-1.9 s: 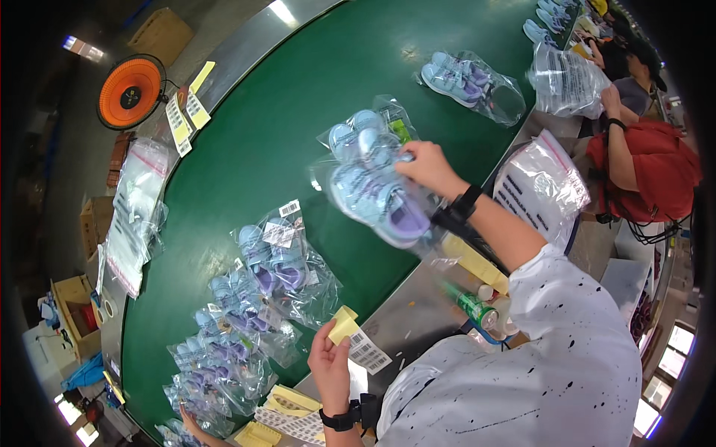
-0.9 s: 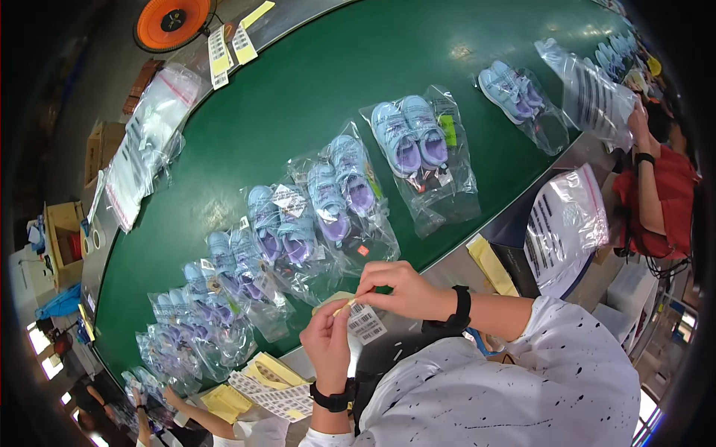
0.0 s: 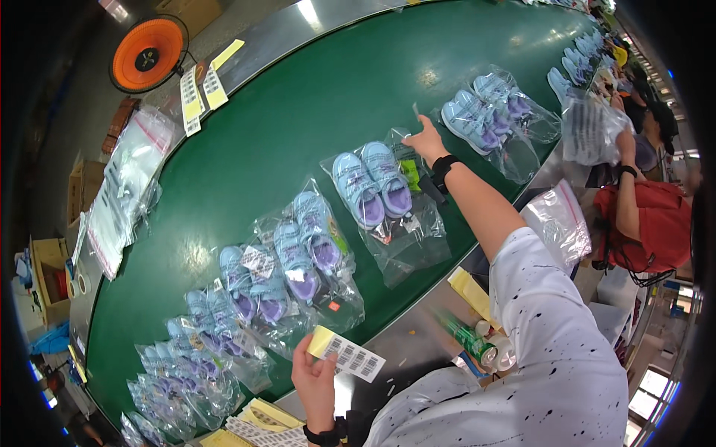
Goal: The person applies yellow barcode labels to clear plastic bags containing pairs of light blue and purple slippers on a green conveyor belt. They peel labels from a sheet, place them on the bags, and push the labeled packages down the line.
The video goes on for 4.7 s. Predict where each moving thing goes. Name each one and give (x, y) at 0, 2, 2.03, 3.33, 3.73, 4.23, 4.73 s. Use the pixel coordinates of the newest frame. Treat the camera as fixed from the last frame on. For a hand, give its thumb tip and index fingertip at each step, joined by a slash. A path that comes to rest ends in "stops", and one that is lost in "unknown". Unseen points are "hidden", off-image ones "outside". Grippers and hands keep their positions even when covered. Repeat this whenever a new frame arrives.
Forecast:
yellow barcode label strip: (346, 353) (352, 345) (353, 346) (357, 335) (367, 336) (389, 322) (387, 320)
bagged pair of blue slippers: (310, 255) (310, 255) (310, 255) (296, 264) stops
bagged pair of blue slippers: (481, 126) (481, 126) (481, 126) (481, 126) (481, 126) (440, 144) (400, 185)
white barcode sticker: (416, 111) (408, 137) stops
left hand: (334, 355)/(311, 336) (334, 346)/(327, 333) (333, 347)/(326, 334) (350, 341)/(328, 321) (360, 342)/(335, 322) (381, 327)/(372, 313) (372, 322)/(366, 310)
right hand: (408, 138)/(421, 115) (344, 208)/(347, 209) (339, 221)/(342, 221) (319, 197)/(322, 197) (355, 168)/(349, 151) (453, 152)/(456, 131) (388, 248)/(384, 232)

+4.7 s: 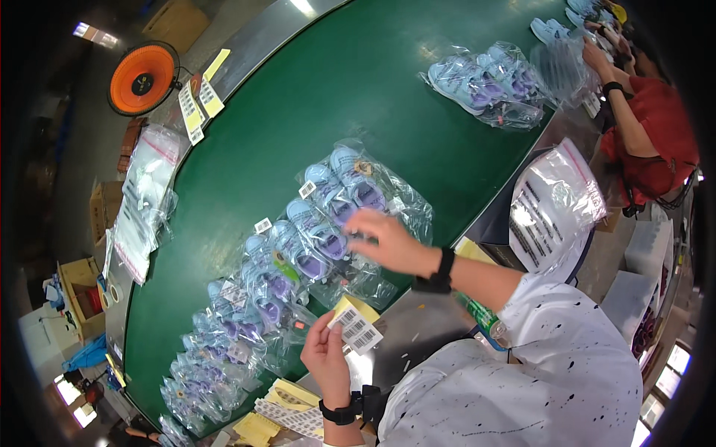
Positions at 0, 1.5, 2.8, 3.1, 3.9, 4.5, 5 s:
yellow barcode label strip: (356, 325) (363, 304) (376, 296) (378, 288) (379, 294) (370, 273) (372, 290)
bagged pair of blue slippers: (468, 87) (468, 87) (451, 91) (426, 118) (382, 162) stops
white barcode sticker: hidden (364, 109) (347, 134) stops
left hand: (338, 326)/(334, 314) (357, 318)/(348, 300) (365, 306)/(355, 290) (366, 296)/(359, 283) (363, 296)/(363, 289) (370, 296)/(352, 276) (374, 302)/(348, 278)
right hand: (357, 251)/(353, 235) (354, 155)/(363, 130) (452, 113)/(451, 107) (404, 155)/(396, 147) (388, 282)/(386, 277) (391, 265)/(394, 262) (380, 136)/(385, 125)

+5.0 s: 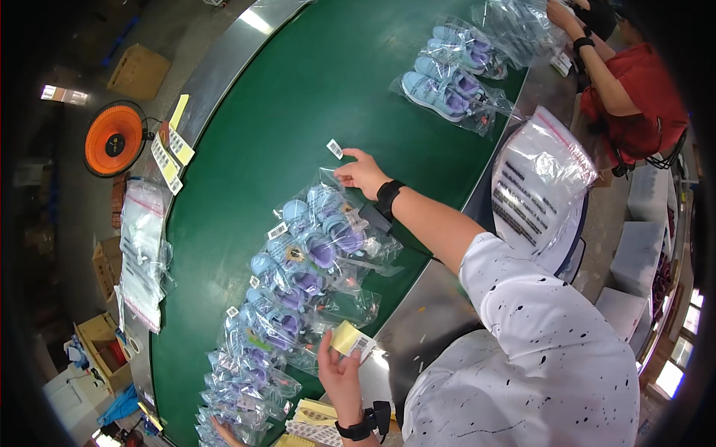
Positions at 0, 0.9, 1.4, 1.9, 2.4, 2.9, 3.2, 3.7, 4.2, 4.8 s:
yellow barcode label strip: (352, 342) (363, 332) (368, 321) (368, 312) (364, 302) (369, 292) (367, 290) (348, 284) (357, 287) (361, 283)
bagged pair of blue slippers: (328, 229) (328, 227) (314, 255) stops
bagged pair of blue slippers: (445, 92) (445, 92) (435, 94) (377, 160) (360, 185) (360, 185) (360, 185) (360, 185) (360, 185) (359, 192)
white barcode sticker: (335, 149) (345, 164) (322, 176) stops
white barcode sticker: hidden hidden hidden hidden hidden hidden hidden hidden (363, 125) (373, 152)
left hand: (356, 354)/(328, 333) (363, 348)/(333, 328) (357, 333)/(351, 323) (360, 327)/(347, 313) (363, 308)/(357, 297) (366, 305)/(357, 295) (363, 301)/(351, 291) (355, 303)/(329, 291) (361, 309)/(336, 298) (366, 301)/(340, 290)
right hand: (337, 169)/(342, 151) (352, 163)/(350, 157) (443, 118)/(440, 107) (360, 202)/(355, 200) (372, 294)/(367, 290) (383, 285)/(379, 283) (382, 282)/(378, 279) (379, 268)/(381, 262) (368, 163)/(371, 135) (377, 154)/(379, 155)

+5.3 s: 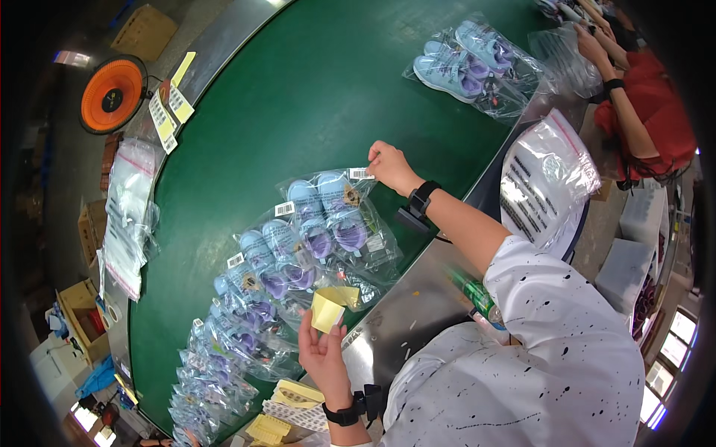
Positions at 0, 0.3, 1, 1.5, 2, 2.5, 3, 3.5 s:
yellow barcode label strip: (331, 306) (335, 311) (377, 371) (384, 406) (384, 412) hidden hidden hidden
white barcode sticker: (361, 173) (340, 174) stops
left hand: (334, 329)/(309, 311) (343, 334)/(318, 317) (397, 396)/(399, 393) (400, 408)/(403, 405) (399, 415)/(394, 412) outside outside (388, 442)/(382, 436)
right hand: (368, 167)/(368, 159) (374, 187)/(379, 176) (405, 273)/(404, 272) (423, 356)/(425, 352) (418, 382)/(420, 380) (416, 373)/(417, 370) (425, 365)/(427, 361) (434, 363)/(436, 360)

